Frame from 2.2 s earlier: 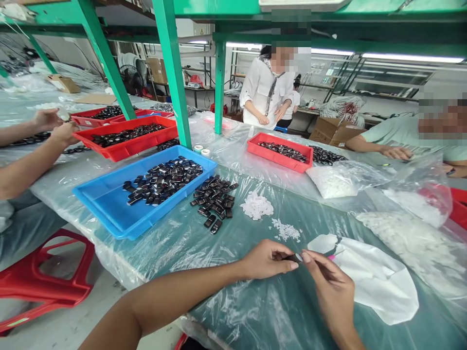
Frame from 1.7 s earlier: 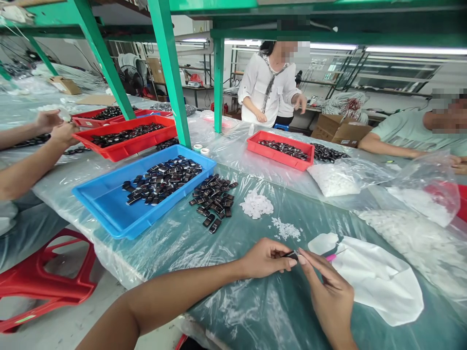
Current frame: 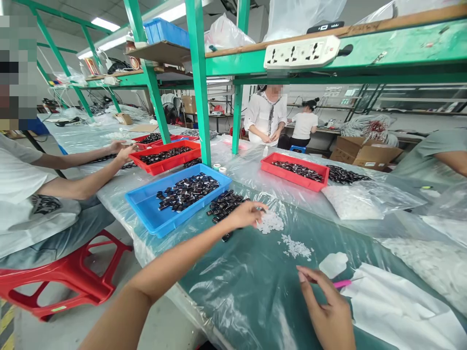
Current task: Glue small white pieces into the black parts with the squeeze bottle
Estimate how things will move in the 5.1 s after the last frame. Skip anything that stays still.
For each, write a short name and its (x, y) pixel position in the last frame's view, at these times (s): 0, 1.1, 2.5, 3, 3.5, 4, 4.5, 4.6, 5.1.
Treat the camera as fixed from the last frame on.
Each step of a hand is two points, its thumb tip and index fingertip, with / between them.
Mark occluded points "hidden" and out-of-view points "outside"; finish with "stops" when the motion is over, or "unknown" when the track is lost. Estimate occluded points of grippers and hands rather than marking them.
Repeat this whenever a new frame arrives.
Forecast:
small black plastic part: (228, 234) (228, 234) (228, 234) (228, 234) (227, 235) (263, 232) (281, 239) (278, 238) (271, 234)
left hand: (264, 213)/(267, 211) (178, 258)/(192, 246) (176, 267)/(188, 258) (185, 260)/(192, 257) (231, 239)/(230, 233) (266, 231)/(267, 233) (285, 235)/(281, 237) (281, 234)/(278, 239) (270, 227)/(267, 230)
right hand: (302, 279)/(299, 269) (282, 300)/(267, 293) outside unknown

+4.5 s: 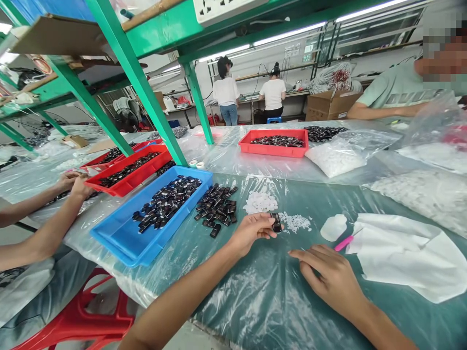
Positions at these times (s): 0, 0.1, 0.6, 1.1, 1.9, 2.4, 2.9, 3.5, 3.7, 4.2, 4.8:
translucent squeeze bottle: (333, 227) (333, 227) (333, 227) (333, 227) (333, 227) (333, 227) (331, 234) (327, 242) (328, 244) (324, 251) (323, 256)
small black plastic part: (276, 223) (272, 223) (264, 221) (260, 218) (282, 254) (282, 254) (283, 250) stops
left hand: (277, 220)/(275, 222) (274, 219)/(272, 225) (260, 215)/(259, 219) (255, 211)/(257, 218) (293, 268)/(288, 260) (292, 265)/(292, 259) (288, 256)/(292, 252) (288, 253)/(292, 247) (289, 253)/(291, 243) (289, 255)/(291, 246) (288, 255)/(290, 247)
right hand: (306, 259)/(292, 257) (306, 255)/(292, 253) (303, 249)/(292, 245) (295, 239)/(286, 238) (280, 218)/(276, 218) (286, 216)/(282, 211) unknown

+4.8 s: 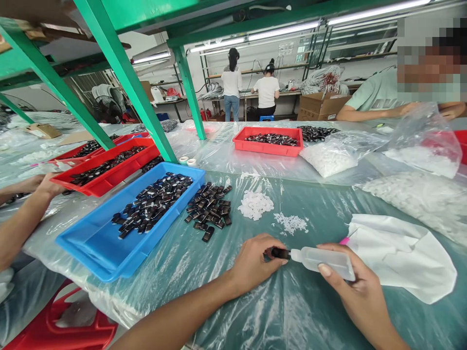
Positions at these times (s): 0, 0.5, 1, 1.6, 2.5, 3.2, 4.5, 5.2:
translucent squeeze bottle: (324, 262) (324, 262) (324, 267) (324, 268) (325, 269) (328, 270) (327, 267) (329, 254)
right hand: (320, 263)/(321, 252) (320, 264)/(321, 252) (320, 269)/(321, 255) (318, 271)/(320, 258) (318, 272)/(321, 259) (322, 271)/(324, 259) (321, 267)/(323, 255) (343, 251)/(327, 244)

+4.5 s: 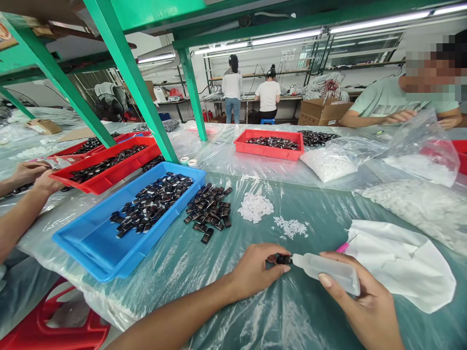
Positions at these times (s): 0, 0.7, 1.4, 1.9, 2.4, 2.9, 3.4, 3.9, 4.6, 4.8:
translucent squeeze bottle: (328, 272) (330, 259) (332, 242) stops
small black plastic part: (283, 260) (284, 258) (288, 264) (297, 285) (303, 305) (291, 268) (283, 253) (280, 250) (270, 235) (273, 236)
small white piece: hidden hidden hidden hidden hidden (281, 225) (288, 249) (281, 242) (272, 231) (276, 232)
left hand: (291, 269)/(296, 259) (294, 272)/(296, 259) (299, 279)/(297, 266) (304, 301)/(308, 287) (308, 324)/(315, 305) (296, 278)/(304, 276) (291, 261)/(292, 271) (285, 255)/(282, 272) (276, 235)/(281, 247) (279, 239)/(286, 246)
right hand: (321, 272)/(323, 260) (344, 256)/(327, 249) (325, 250)/(332, 236) (328, 261)/(324, 243) (260, 222)/(253, 215) (286, 231)/(278, 225) (295, 256)/(289, 245) (291, 261)/(285, 243) (287, 251)/(277, 243) (291, 252)/(281, 247)

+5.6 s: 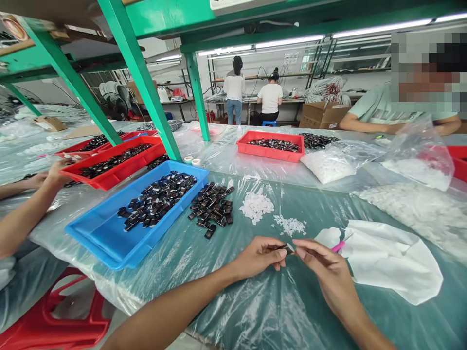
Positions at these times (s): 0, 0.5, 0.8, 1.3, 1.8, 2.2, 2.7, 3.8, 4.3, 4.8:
small black plastic part: (285, 249) (285, 249) (284, 250) (282, 251) (280, 248) (214, 183) hidden hidden hidden hidden
small black plastic part: hidden hidden hidden hidden hidden hidden (206, 211) (269, 219) (263, 217) (259, 223)
left hand: (289, 252)/(294, 260) (292, 254)/(296, 259) (294, 256)/(299, 259) (290, 254)/(298, 262) (289, 251)/(296, 253) (217, 182)/(222, 176) (206, 212)/(207, 210) (274, 228)/(274, 217) (268, 221)/(266, 214) (259, 215)/(263, 215)
right hand: (300, 250)/(295, 243) (305, 251)/(298, 241) (301, 256)/(298, 247) (297, 258)/(293, 246) (294, 255)/(294, 244) (287, 263)/(282, 254) (286, 270)/(279, 260) (324, 254)/(317, 246) (352, 237)/(349, 221) unknown

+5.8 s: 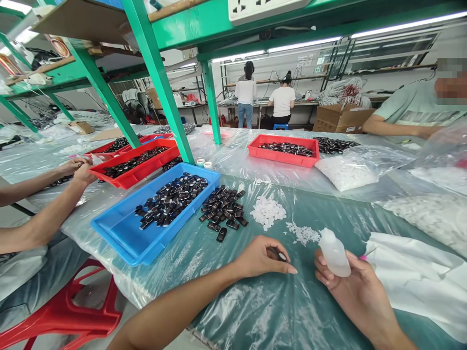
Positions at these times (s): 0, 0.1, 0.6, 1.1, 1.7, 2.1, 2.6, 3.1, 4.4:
translucent squeeze bottle: (334, 254) (333, 254) (322, 259) (322, 264) (324, 266) (325, 265) (323, 268) stops
left hand: (298, 276)/(292, 264) (299, 278)/(295, 266) (286, 260)/(294, 257) (285, 262)/(292, 259) (293, 266)/(298, 256) (293, 266)/(298, 256) (292, 267)/(292, 256) (291, 265)/(289, 256) (289, 259)/(295, 253)
right hand: (343, 249)/(327, 249) (340, 250)/(326, 250) (329, 252)/(321, 262) (322, 260)/(319, 255) (323, 263)/(321, 258) (323, 264)/(323, 257) (320, 270)/(321, 258) (319, 274)/(320, 262) (320, 271)/(320, 259)

